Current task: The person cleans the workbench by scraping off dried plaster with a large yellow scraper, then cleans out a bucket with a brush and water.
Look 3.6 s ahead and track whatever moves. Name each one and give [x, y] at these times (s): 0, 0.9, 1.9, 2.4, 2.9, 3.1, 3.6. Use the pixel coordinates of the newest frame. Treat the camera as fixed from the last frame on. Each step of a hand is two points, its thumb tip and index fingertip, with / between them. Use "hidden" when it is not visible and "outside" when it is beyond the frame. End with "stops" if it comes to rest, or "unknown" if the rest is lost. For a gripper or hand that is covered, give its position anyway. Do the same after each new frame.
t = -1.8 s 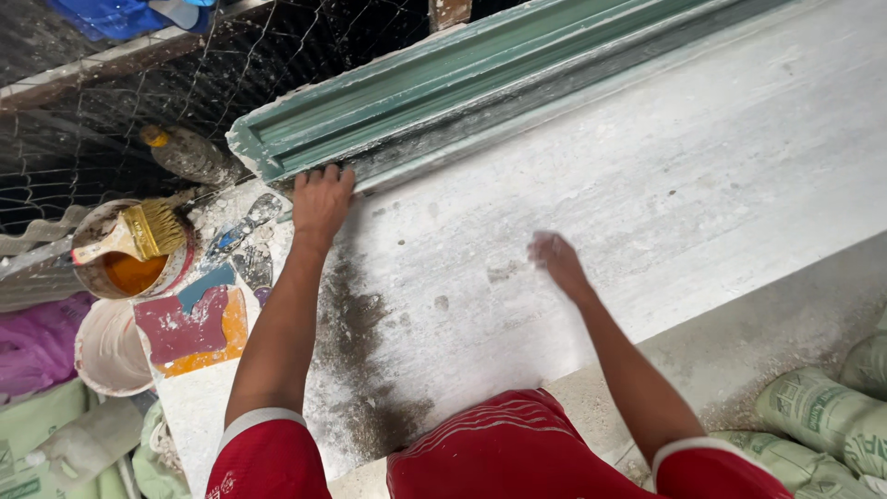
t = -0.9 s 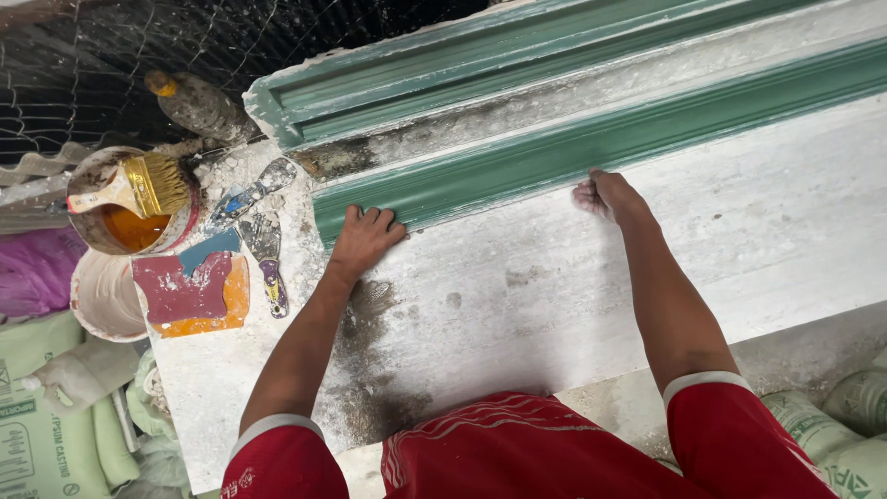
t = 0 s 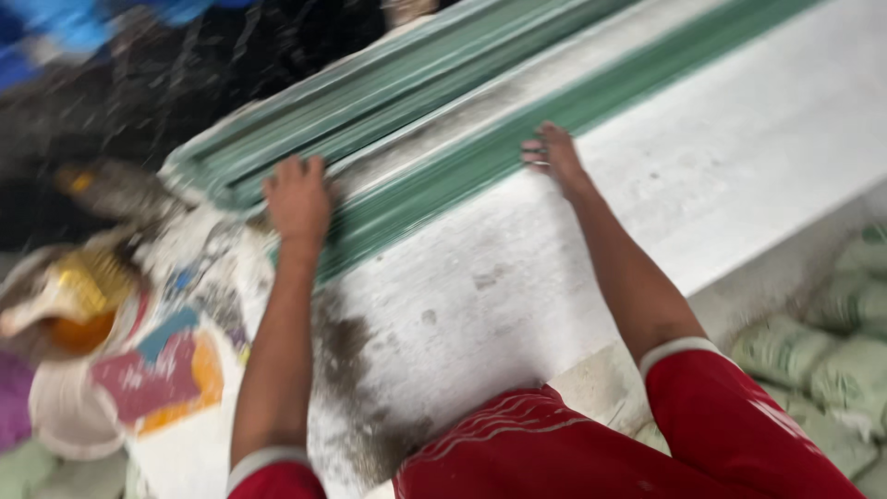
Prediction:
wide green ribbed mold: [443, 76] [443, 76] [443, 76] [589, 13] [542, 22] [558, 11] [565, 11]
narrow olive green mold: [506, 91] [534, 124] [590, 92] stops
left hand: [331, 194]/[314, 176] [378, 265]/[360, 261] [387, 83]/[345, 74] [385, 47]/[367, 96] [364, 57]/[353, 106] [376, 53]/[356, 91] [378, 26]/[366, 101]
right hand: [543, 132]/[534, 140] [531, 154]/[532, 173] [603, 280]/[592, 280] [538, 102]/[528, 88] [384, 70]/[395, 54] [389, 78]/[386, 47] outside

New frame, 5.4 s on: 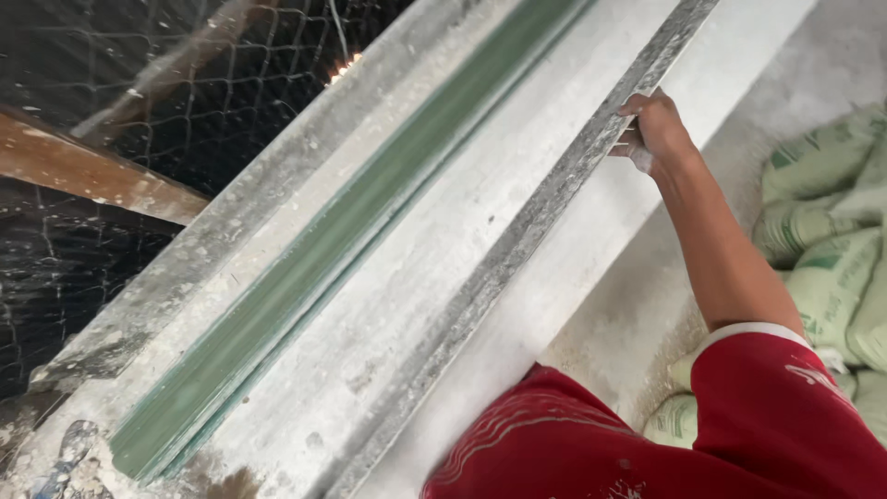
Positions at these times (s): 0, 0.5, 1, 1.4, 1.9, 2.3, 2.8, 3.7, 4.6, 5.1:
wide green ribbed mold: [547, 208] [584, 285] [558, 276] [529, 288] [538, 295] [517, 306] [501, 313] [516, 303] [532, 293] [532, 293]
narrow olive green mold: [367, 208] [367, 208] [367, 208] [367, 208] [367, 208] [367, 208] [367, 208] [367, 208] [366, 219] [365, 190]
right hand: [625, 122]/[633, 106] [649, 207]/[670, 192] [606, 184]/[650, 158] [554, 188]/[584, 158] [607, 190]/[631, 169] [593, 281]/[600, 300] [587, 294]/[599, 302] [605, 263]/[611, 281] [459, 206]/[469, 193] [455, 93]/[464, 95]

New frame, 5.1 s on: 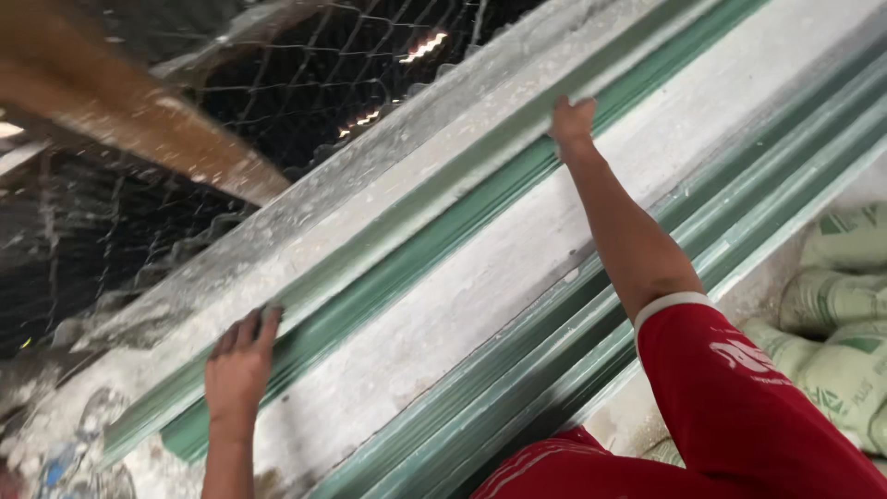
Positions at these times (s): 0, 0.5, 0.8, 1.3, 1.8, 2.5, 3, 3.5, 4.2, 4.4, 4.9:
narrow dark green mold: [485, 205] [485, 205] [485, 205] [484, 186] [473, 190] [408, 140] [369, 121] stops
narrow olive green mold: [443, 187] [401, 160] [393, 143] [361, 137] [361, 137] [361, 137] [361, 137] [361, 137] [361, 137] hidden hidden
left hand: [257, 348]/[275, 316] [236, 286]/[231, 268] [234, 264]/[225, 250] [193, 419]/[151, 433] outside/[136, 485] [20, 400]/[65, 401] [195, 433]/[159, 443] outside outside outside outside
right hand: [566, 100]/[573, 104] [529, 32]/[560, 35] [518, 18]/[547, 23] [517, 198]/[542, 178] [565, 146]/[556, 168] [503, 78]/[501, 92] [461, 185]/[469, 164] [403, 446]/[389, 439] outside outside outside

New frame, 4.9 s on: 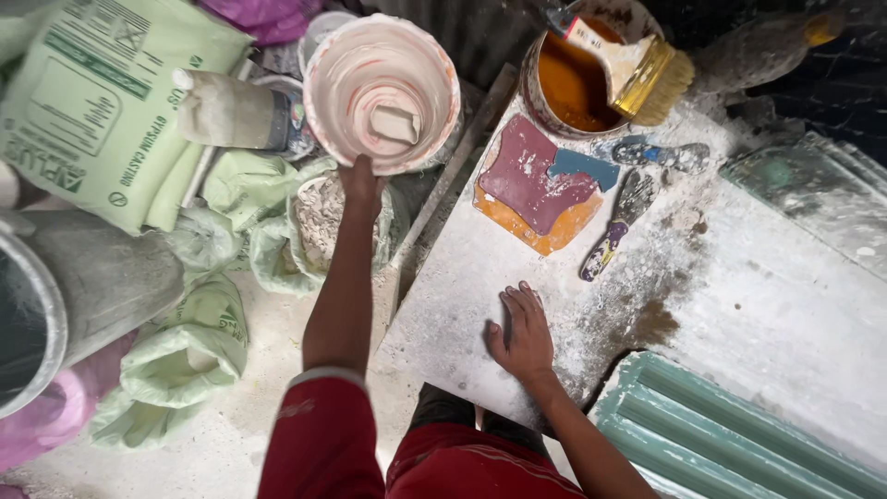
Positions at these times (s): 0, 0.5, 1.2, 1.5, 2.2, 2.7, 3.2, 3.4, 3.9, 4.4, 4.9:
plaster-coated orange bucket: [381, 94] [470, 360] [534, 379] stops
small white plastic scoop cup: [394, 125] [394, 125] [496, 278] [501, 288] [512, 301] [504, 298] [513, 285] [514, 290] stops
left hand: [370, 156]/[350, 159] [445, 454]/[367, 411] [535, 479]/[502, 394] [551, 430]/[523, 385] [560, 411]/[541, 359] [549, 395]/[500, 331] [533, 395]/[527, 345] [559, 422]/[536, 357] [551, 376]/[528, 375] [576, 434]/[561, 352] [576, 343]/[586, 335]
right hand: [496, 333]/[504, 303] [588, 418]/[595, 376] [546, 460]/[546, 380] [543, 390]/[538, 351] [577, 384]/[539, 357] [550, 365]/[535, 348] [554, 378]/[543, 347] [533, 417]/[570, 357] [519, 419]/[558, 375] [533, 406]/[573, 380] [529, 406]/[572, 378]

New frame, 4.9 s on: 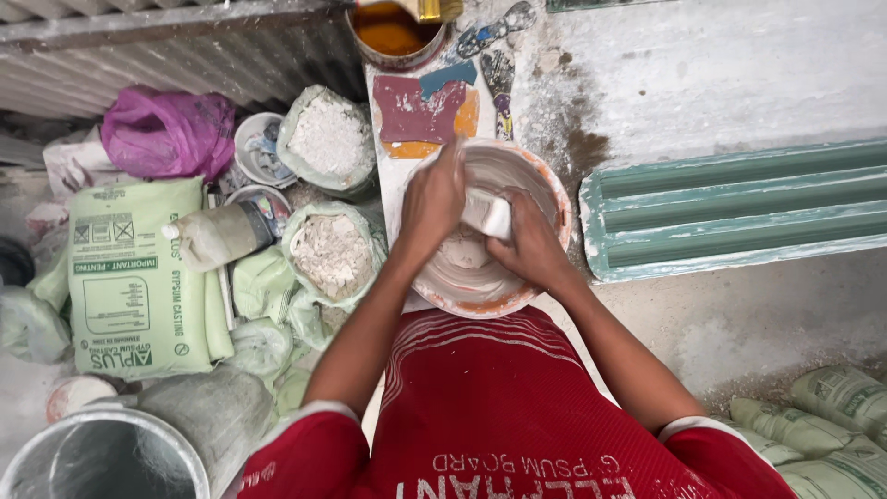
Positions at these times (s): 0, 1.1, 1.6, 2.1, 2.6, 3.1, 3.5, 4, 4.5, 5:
plaster-coated orange bucket: [485, 229] [485, 229] [485, 229] [485, 229] [485, 229] [485, 229] [485, 229] [482, 223] [511, 212] [485, 206]
small white plastic scoop cup: [485, 212] [472, 203] [471, 208] [483, 201] [485, 193] [487, 180] [518, 130] [505, 131] stops
putty knife with purple and yellow handle: [500, 91] [454, 230] [451, 254] [403, 257] [352, 167] [409, 155] stops
left hand: [464, 171]/[474, 165] [438, 270]/[426, 239] [440, 304]/[426, 274] [418, 297]/[400, 264] [358, 189]/[355, 177] [401, 167]/[406, 173] [389, 199]/[389, 190] [411, 228]/[405, 211] [399, 209]/[413, 193] [360, 203]/[397, 183]
right hand: [488, 246]/[502, 207] [484, 237]/[500, 198] [488, 235]/[495, 184] [499, 228]/[513, 166] [507, 186]/[491, 203] [508, 166]/[494, 177] [558, 109]/[539, 131] [576, 134]/[553, 148] [604, 177]/[574, 182] [577, 178]/[544, 177]

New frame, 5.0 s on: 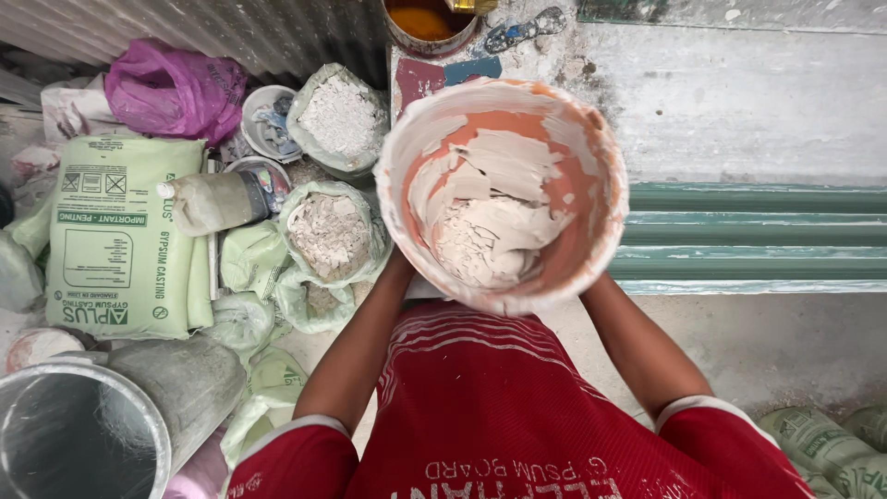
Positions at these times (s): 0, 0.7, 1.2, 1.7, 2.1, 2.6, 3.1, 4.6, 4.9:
plaster-coated orange bucket: [502, 195] [475, 228] [478, 231] [483, 232] [483, 229] [487, 237] [479, 234] stops
left hand: [375, 177]/[413, 164] [440, 206]/[430, 180] [437, 143]/[413, 120] [469, 194]/[472, 168] [464, 182]/[463, 138] [524, 163]/[509, 146] [438, 194]/[441, 162] [452, 235]/[431, 201] [435, 266]/[433, 224]
right hand: [591, 183]/[558, 179] [517, 209]/[529, 175] [557, 176]/[543, 149] [521, 170]/[524, 164] [535, 189]/[540, 178] [535, 260]/[532, 253] [527, 202]/[530, 179] [484, 232]/[521, 206] [488, 201]/[521, 172]

